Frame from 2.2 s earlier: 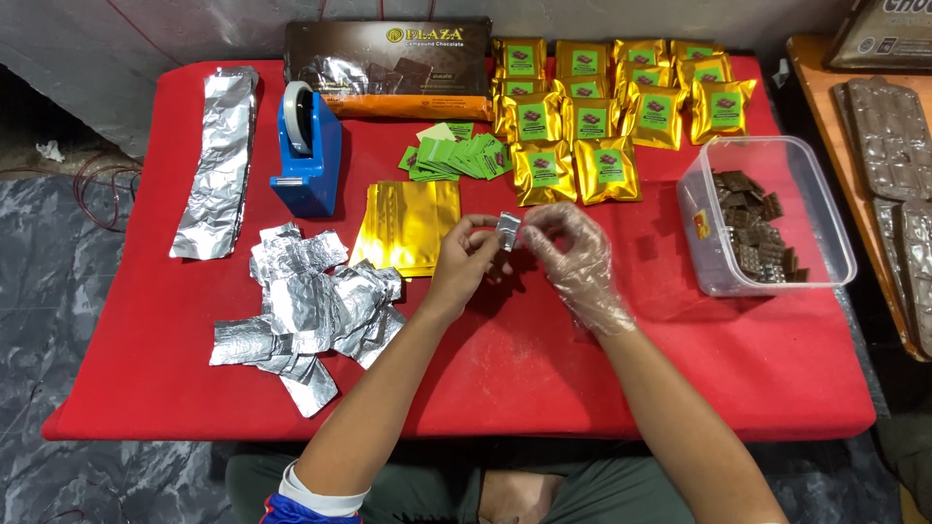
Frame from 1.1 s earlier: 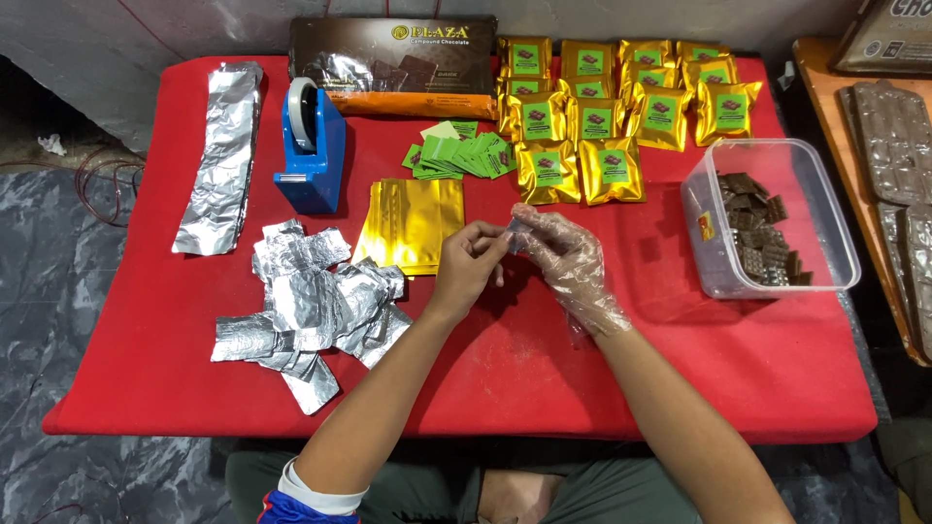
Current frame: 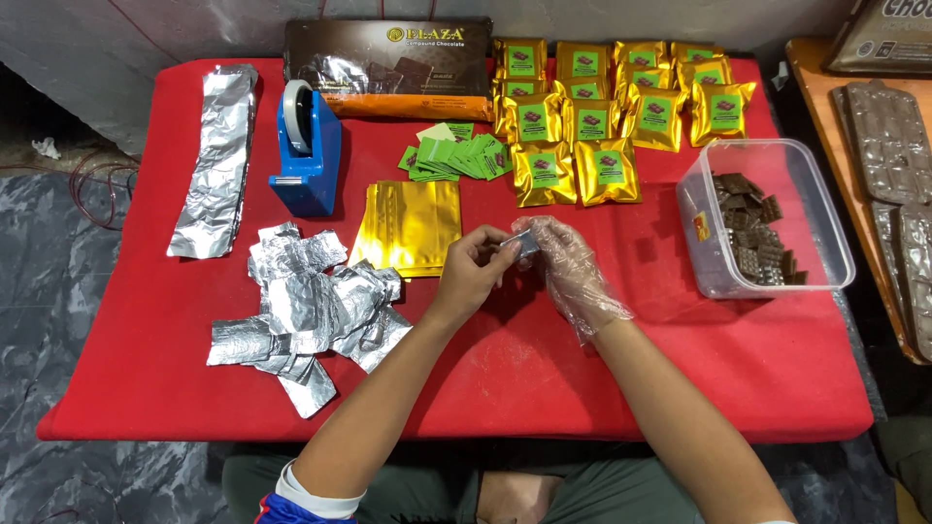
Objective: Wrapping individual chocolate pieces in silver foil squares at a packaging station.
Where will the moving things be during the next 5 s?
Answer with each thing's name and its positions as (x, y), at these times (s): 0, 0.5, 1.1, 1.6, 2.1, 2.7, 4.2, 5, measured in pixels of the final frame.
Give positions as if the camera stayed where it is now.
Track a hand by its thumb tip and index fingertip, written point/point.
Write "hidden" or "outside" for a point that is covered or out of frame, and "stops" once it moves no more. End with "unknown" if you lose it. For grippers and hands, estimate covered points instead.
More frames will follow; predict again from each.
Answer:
small silver foil-wrapped chocolate: (526, 242) (520, 243) (521, 241) (517, 240) (508, 225) (518, 228) (521, 240) (517, 242)
right hand: (533, 223)/(526, 228) (524, 221)/(519, 231) (519, 222)/(515, 224) (514, 224)/(515, 227) (511, 223)/(517, 216) (516, 224)/(521, 206) (527, 221)/(519, 223) (515, 218)/(514, 227)

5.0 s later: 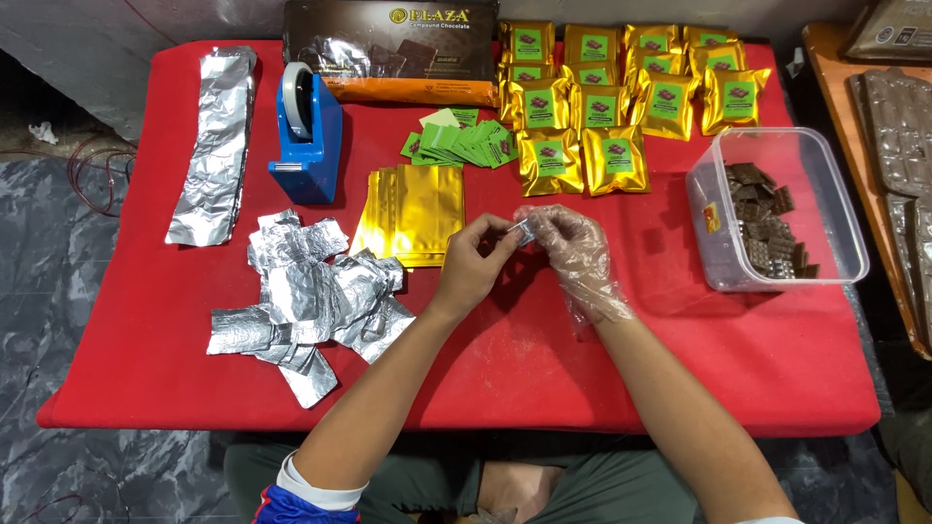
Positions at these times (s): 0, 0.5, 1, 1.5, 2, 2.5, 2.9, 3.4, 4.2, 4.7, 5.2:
small silver foil-wrapped chocolate: (523, 231) (525, 228) (526, 225) (523, 226) (524, 222) (518, 224) (512, 212) stops
left hand: (520, 238)/(521, 233) (522, 235)/(520, 231) (518, 232)/(517, 227) (515, 232)/(516, 227) (509, 223)/(515, 225) (495, 223)/(507, 213) (503, 218)/(490, 198) (506, 217)/(507, 208) (508, 221)/(505, 212) (510, 227)/(506, 214) (509, 219)/(508, 215)
right hand: (521, 207)/(520, 216) (524, 199)/(520, 216) (533, 198)/(524, 209) (524, 210)/(523, 216) (531, 209)/(531, 210) (513, 222)/(521, 208) (535, 209)/(533, 193) (516, 215)/(520, 202) (506, 219)/(517, 199) (514, 219)/(514, 206) (514, 220)/(525, 196)

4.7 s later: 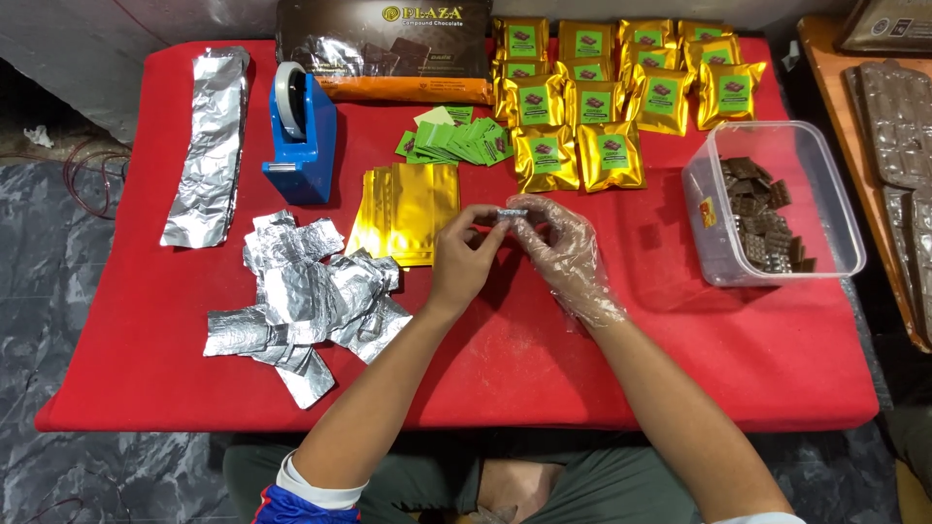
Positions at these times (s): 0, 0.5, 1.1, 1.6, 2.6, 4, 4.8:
left hand: (505, 225)/(501, 212) (504, 217)/(503, 213) (500, 219)/(495, 210) (496, 217)/(498, 210) (497, 218)/(494, 213) (487, 214)/(494, 210) (499, 221)/(502, 217)

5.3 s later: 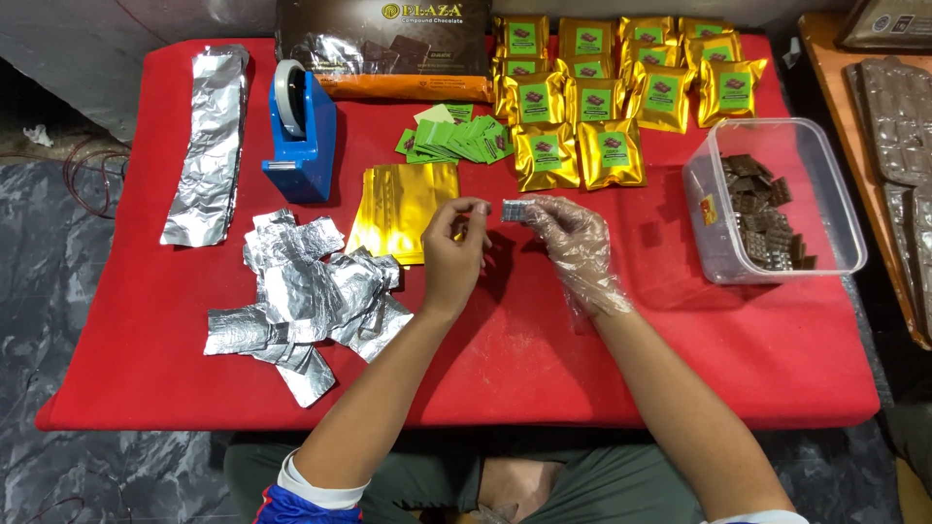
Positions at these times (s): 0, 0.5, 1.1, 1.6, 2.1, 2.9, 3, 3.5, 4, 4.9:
left hand: (482, 210)/(489, 213) (500, 218)/(496, 214) (498, 219)/(498, 211) (492, 212)/(498, 207) (504, 218)/(498, 199) (506, 217)/(500, 210) (506, 217)/(500, 210) (500, 212)/(502, 210) (500, 213)/(496, 211) (509, 221)/(498, 219)

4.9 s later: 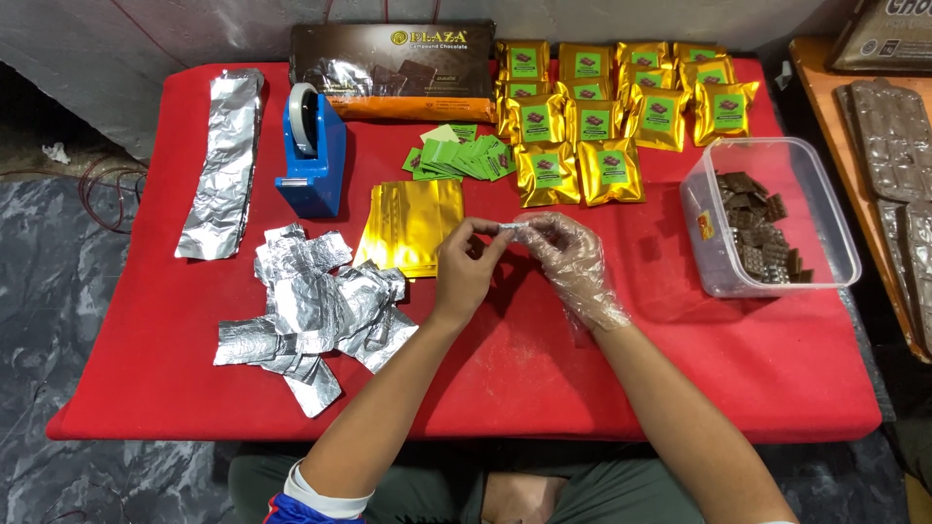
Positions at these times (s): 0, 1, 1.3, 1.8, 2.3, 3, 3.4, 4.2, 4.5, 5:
left hand: (511, 235)/(501, 234) (497, 223)/(496, 223) (503, 227)/(499, 222) (513, 239)/(508, 233) (507, 237)/(505, 214) (504, 227)/(496, 219) (504, 228)/(499, 222) (511, 238)/(507, 209) (507, 233)/(506, 219) (512, 241)/(510, 220)
right hand: (514, 227)/(519, 220) (502, 238)/(510, 207) (502, 240)/(510, 210) (517, 226)/(525, 199) (518, 226)/(513, 218) (520, 222)/(532, 205) (518, 227)/(530, 208) (520, 227)/(524, 212) stops

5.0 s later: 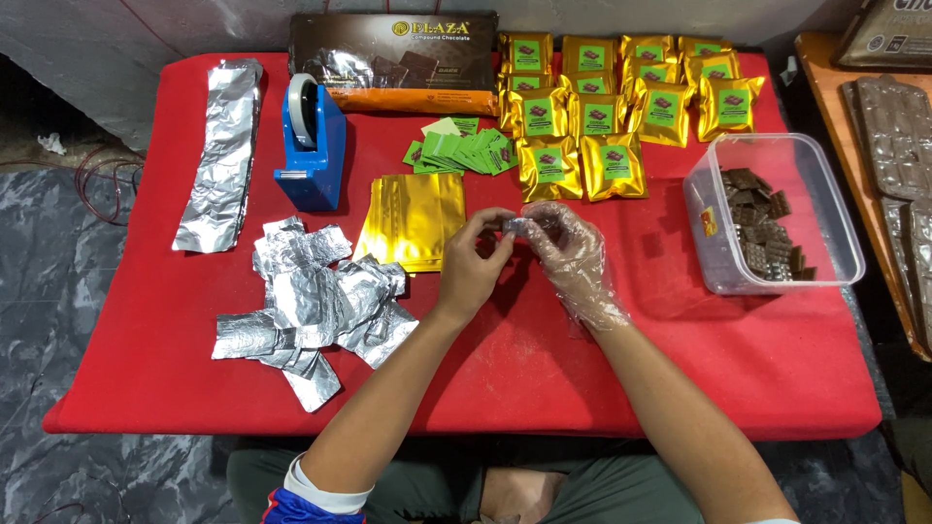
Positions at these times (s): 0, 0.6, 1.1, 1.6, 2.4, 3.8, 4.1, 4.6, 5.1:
left hand: (514, 236)/(513, 215) (514, 231)/(515, 218) (513, 232)/(513, 218) (512, 229)/(511, 216) (504, 225)/(506, 217) (500, 222)/(501, 215) (499, 220)/(500, 211) (505, 225)/(504, 219) (506, 226)/(505, 220)
right hand: (514, 219)/(520, 209) (514, 227)/(520, 218) (515, 230)/(523, 221) (515, 222)/(520, 207) (506, 232)/(516, 209) (507, 225)/(520, 201) (494, 247)/(499, 206) (500, 241)/(508, 201) (501, 230)/(508, 204)

